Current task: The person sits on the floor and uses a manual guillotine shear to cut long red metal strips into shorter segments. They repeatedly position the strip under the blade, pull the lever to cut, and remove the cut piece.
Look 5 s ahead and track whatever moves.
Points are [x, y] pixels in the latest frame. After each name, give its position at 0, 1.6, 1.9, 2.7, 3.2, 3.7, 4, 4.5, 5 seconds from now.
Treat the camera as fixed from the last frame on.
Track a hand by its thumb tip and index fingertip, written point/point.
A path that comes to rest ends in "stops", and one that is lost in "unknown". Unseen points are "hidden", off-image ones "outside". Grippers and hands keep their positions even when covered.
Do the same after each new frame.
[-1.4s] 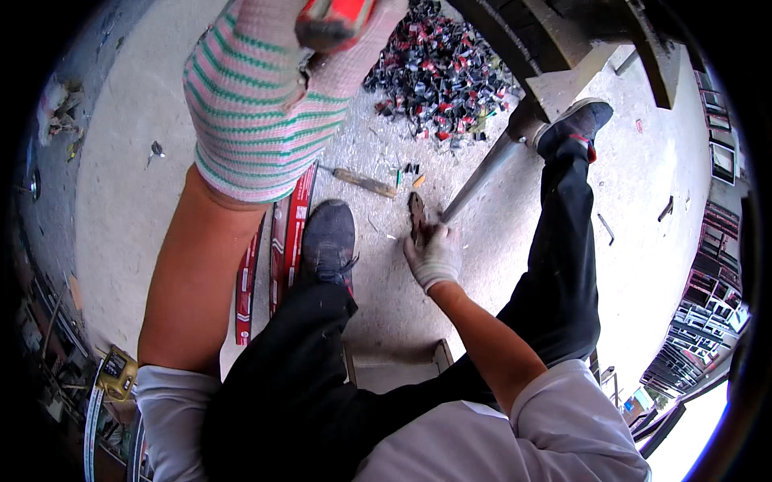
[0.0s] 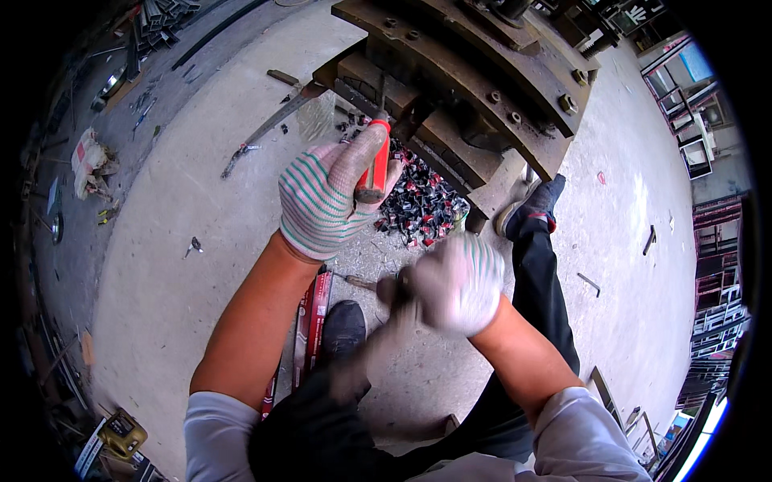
red-handled screwdriver: [376, 145] [313, 122] [314, 137] [330, 129] [358, 92] [403, 58] [366, 71] [308, 98] [309, 113]
rusty combination pliers: [384, 337] [382, 257] [370, 247] [278, 212] [334, 130] [462, 51] [402, 41] [435, 277] [425, 300]
left hand: [380, 164]/[386, 127] [299, 139]/[304, 115] [304, 153]/[306, 127] [331, 147]/[322, 115] [373, 112]/[372, 93] [417, 75]/[393, 57] [422, 73]/[396, 58] [307, 102]/[304, 89] [297, 122]/[308, 104]
right hand: [391, 276]/[404, 255] [379, 267]/[397, 241] [363, 255]/[380, 224] [315, 230]/[328, 200] [356, 180]/[376, 142] [387, 106]/[437, 64] [407, 99]/[454, 67] [428, 300]/[440, 290] [420, 323]/[430, 316]

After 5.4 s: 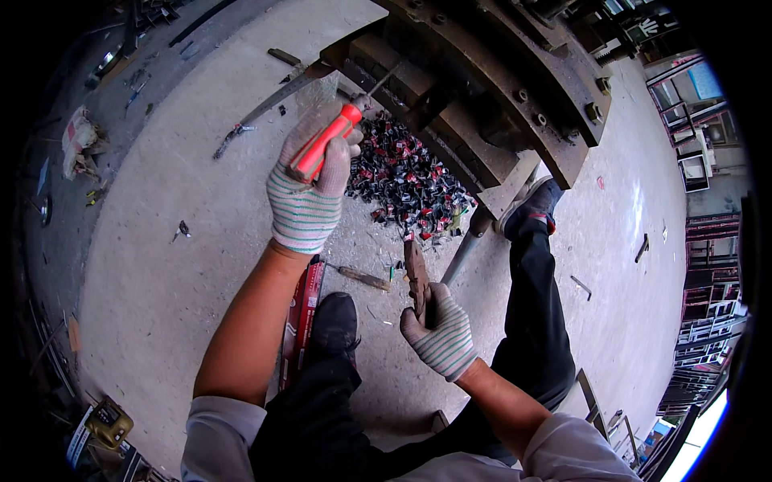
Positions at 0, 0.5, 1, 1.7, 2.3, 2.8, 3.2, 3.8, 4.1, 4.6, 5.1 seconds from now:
red-handled screwdriver: [340, 124] [347, 123] [354, 126] [335, 77] [361, 134] [374, 141] [374, 141] outside [315, 37] [329, 99] [352, 127]
rusty combination pliers: [417, 281] [287, 271] [329, 192] [427, 281] [411, 291] [360, 232] [323, 335] [440, 284] [433, 307] [421, 307] [416, 299]
left hand: [342, 139]/[341, 115] [348, 139]/[347, 113] [358, 135]/[348, 111] [341, 76]/[338, 65] [372, 150]/[356, 119] [393, 153]/[375, 111] [388, 152]/[380, 117] outside [362, 31]/[349, 45] [341, 99]/[340, 80] [368, 138]/[363, 116]
right hand: [408, 316]/[419, 300] [346, 284]/[340, 246] [353, 218]/[372, 187] [419, 298]/[441, 263] [401, 306]/[417, 264] [406, 243]/[408, 210] [353, 308]/[360, 285] [424, 309]/[438, 316] [426, 332]/[438, 336] [417, 329]/[432, 335] [407, 324]/[414, 326]

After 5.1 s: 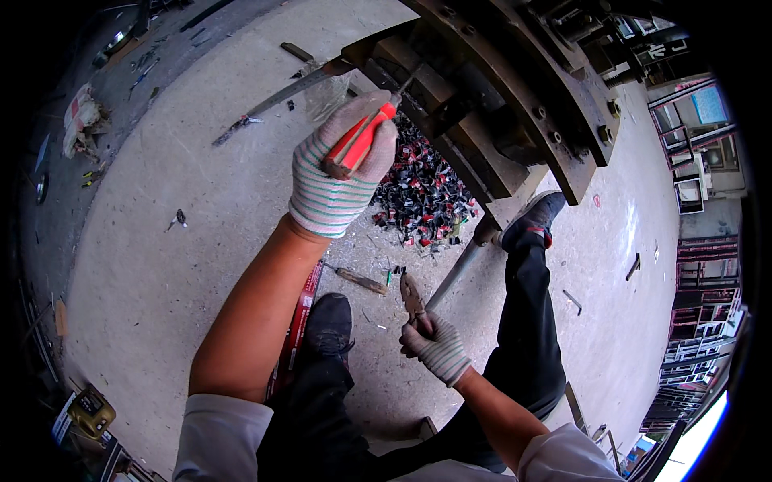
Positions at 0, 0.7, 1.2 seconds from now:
red-handled screwdriver: [372, 127] [390, 119] [393, 123]
rusty combination pliers: [414, 305] [378, 184] [379, 176]
left hand: [386, 139]/[384, 117] [409, 143]/[416, 118] [406, 133]/[415, 113]
right hand: [404, 329]/[411, 331] [415, 216]/[450, 187] [413, 194]/[444, 176]

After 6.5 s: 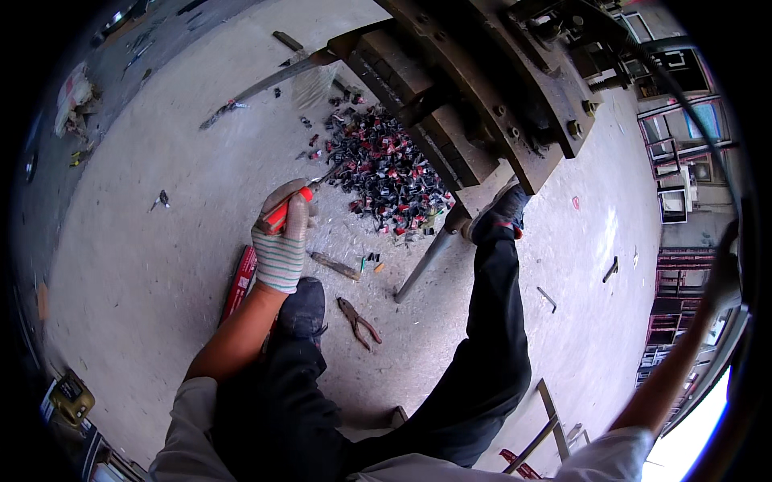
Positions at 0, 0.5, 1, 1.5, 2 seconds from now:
red-handled screwdriver: [296, 201] [278, 200] [285, 166] [297, 213] [324, 201]
left hand: [297, 198]/[301, 187] [276, 194]/[284, 181] [277, 164]/[289, 147] [288, 214]/[303, 198] [283, 229]/[300, 216]

